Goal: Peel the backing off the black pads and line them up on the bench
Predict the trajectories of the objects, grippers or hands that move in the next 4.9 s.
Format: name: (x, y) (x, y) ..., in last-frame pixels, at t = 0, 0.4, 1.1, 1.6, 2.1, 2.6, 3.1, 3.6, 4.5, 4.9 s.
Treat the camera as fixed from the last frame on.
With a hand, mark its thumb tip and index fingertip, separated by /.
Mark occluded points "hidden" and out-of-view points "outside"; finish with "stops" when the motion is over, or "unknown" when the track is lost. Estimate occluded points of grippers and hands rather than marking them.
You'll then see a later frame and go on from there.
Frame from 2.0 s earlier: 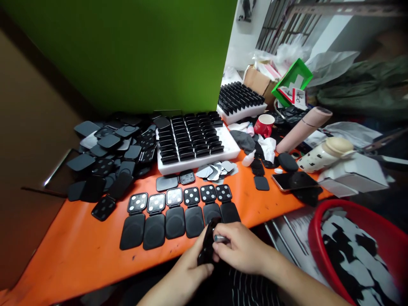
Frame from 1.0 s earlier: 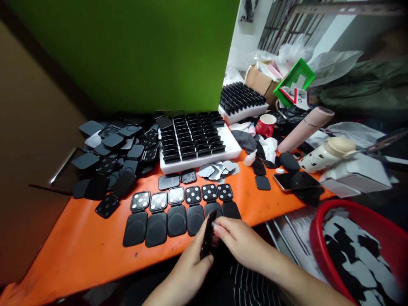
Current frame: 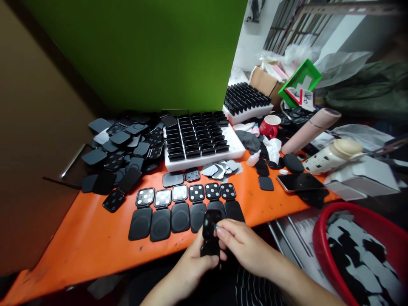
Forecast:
black hinged pad with dotted plate: (210, 236) (214, 236) (206, 236) (207, 243) (205, 238) (217, 249) (206, 235) (216, 233) (211, 233) (213, 228)
thin metal rod: (220, 231) (220, 232) (221, 234) (226, 239) (224, 242) (234, 262) (231, 253) (225, 242) (220, 233) (216, 233)
left hand: (219, 260)/(221, 229) (211, 255)/(216, 220) (212, 233)/(215, 222) (212, 253)/(223, 229) (209, 231)/(213, 230) (205, 259)/(222, 238) (209, 236)/(216, 230) (214, 248)/(219, 223) (214, 247)/(217, 218) (215, 237)/(217, 214)
right hand: (220, 229)/(223, 246) (219, 239)/(219, 239) (216, 236)/(217, 245) (217, 246)/(212, 249) (219, 249)/(214, 251) (219, 242)/(222, 256) (215, 231)/(215, 247) (214, 239)/(222, 249) (221, 231)/(216, 238) (218, 235)/(217, 241)

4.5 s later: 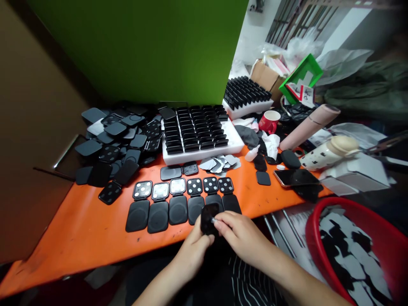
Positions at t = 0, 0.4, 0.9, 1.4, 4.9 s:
black hinged pad with dotted plate: (209, 224) (211, 219) (214, 223) (221, 223) (201, 218)
thin metal rod: (218, 224) (214, 224) (223, 231) hidden (240, 191)
left hand: (212, 238)/(214, 210) (213, 228)/(215, 206) (216, 235)/(214, 207) (213, 237)/(221, 213) (201, 205)/(205, 201)
right hand: (219, 222)/(214, 229) (216, 226)/(215, 231) (212, 230)/(219, 239) (222, 223)/(219, 234) unknown

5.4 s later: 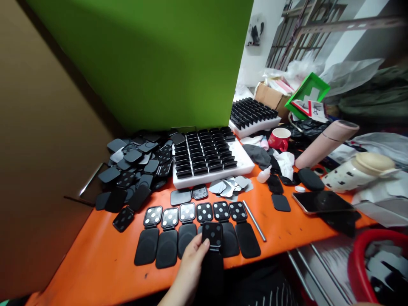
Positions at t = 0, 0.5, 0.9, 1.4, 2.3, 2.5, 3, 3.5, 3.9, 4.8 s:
black hinged pad with dotted plate: (212, 254) (211, 253) (213, 252) (218, 238) (221, 235) (222, 241) (223, 238) (217, 245) (220, 239) (224, 239)
thin metal rod: (254, 221) (254, 221) (255, 217) (238, 230) (230, 245) (231, 244) (231, 251) (233, 236) hidden hidden
left hand: (211, 239)/(216, 232) (207, 236)/(211, 227) (209, 239)/(220, 230) (219, 237)/(220, 225) (226, 249)/(222, 222) (227, 246)/(226, 227) (228, 252)/(222, 220) (223, 247)/(226, 231) (224, 253)/(219, 219) (219, 250)/(226, 229)

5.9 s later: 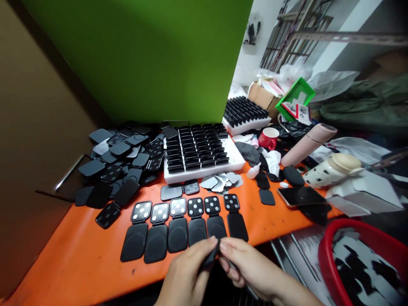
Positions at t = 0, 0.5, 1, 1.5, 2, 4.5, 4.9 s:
black hinged pad with dotted plate: (210, 257) (205, 255) (211, 256) (200, 244) (209, 260) (254, 218) (254, 218)
thin metal rod: (236, 271) (230, 277) (229, 272) (229, 267) (234, 278) (281, 214) (273, 214)
left hand: (205, 263)/(218, 243) (207, 257)/(216, 247) (202, 270)/(213, 244) (206, 235)/(209, 238) (203, 271)/(219, 249) (238, 295)/(242, 245) (194, 193)/(196, 186)
right hand: (221, 242)/(224, 263) (221, 240)/(216, 257) (214, 257)/(216, 273) (218, 234)/(212, 251) (217, 241)/(213, 259) (272, 209)/(268, 205) (266, 210)/(261, 206)

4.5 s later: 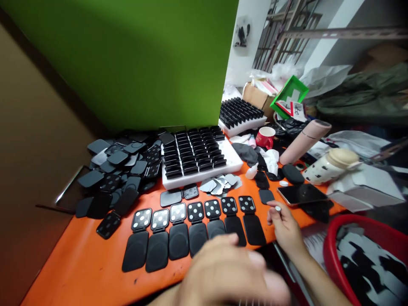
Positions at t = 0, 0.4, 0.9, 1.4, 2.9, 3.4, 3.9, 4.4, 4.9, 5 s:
black hinged pad with dotted plate: (178, 196) (179, 195) (179, 194) (178, 195) (202, 233) (214, 228) (211, 241) (212, 238) (215, 247) (216, 254)
thin metal rod: (280, 214) (272, 214) (271, 215) (269, 214) (217, 221) (221, 233) (217, 233) (220, 246) (223, 254) (224, 256)
left hand: (236, 301)/(239, 249) (193, 197)/(195, 190) (182, 198)/(195, 187) (170, 200)/(179, 189) (211, 239)/(212, 221) (208, 259)/(212, 221) (218, 265)/(212, 228) (217, 265)/(212, 226) (203, 291)/(215, 239) (201, 297)/(216, 245)
right hand: (271, 209)/(267, 205) (264, 211)/(260, 207) (262, 212)/(258, 209) (260, 211)/(256, 209) (219, 218)/(214, 227) (214, 239)/(216, 238) (217, 234)/(214, 245) (211, 244)/(218, 254) (221, 238)/(225, 255) (220, 244)/(227, 260)

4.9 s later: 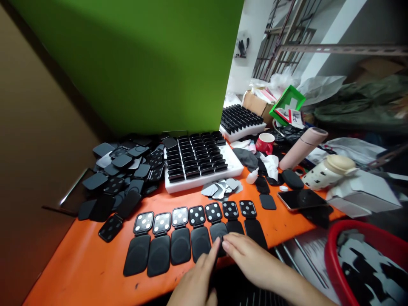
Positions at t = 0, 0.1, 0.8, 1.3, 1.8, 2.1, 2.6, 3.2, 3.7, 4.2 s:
black hinged pad with dotted plate: (218, 252) (219, 258) (207, 261) (216, 280) (209, 262) (218, 286) (215, 276) (228, 268) (233, 258) (239, 254)
thin metal rod: (227, 258) (228, 260) (234, 273) (238, 291) (236, 292) outside outside (264, 281) stops
left hand: (206, 297)/(217, 243) (204, 304)/(219, 250) (210, 267)/(216, 248) (214, 289)/(229, 260) (210, 263)/(216, 251) (216, 293)/(227, 270) (209, 244)/(212, 239) (234, 248)/(226, 231) (238, 239)/(228, 225) (243, 234)/(233, 221)
right hand: (224, 242)/(228, 259) (223, 248)/(230, 264) (219, 247)/(217, 265) (220, 258)/(225, 279) (221, 263)/(215, 276) (225, 261)/(222, 280) (252, 273)/(248, 290) (267, 254)/(258, 251) (250, 226)/(248, 210) (266, 213)/(261, 204)

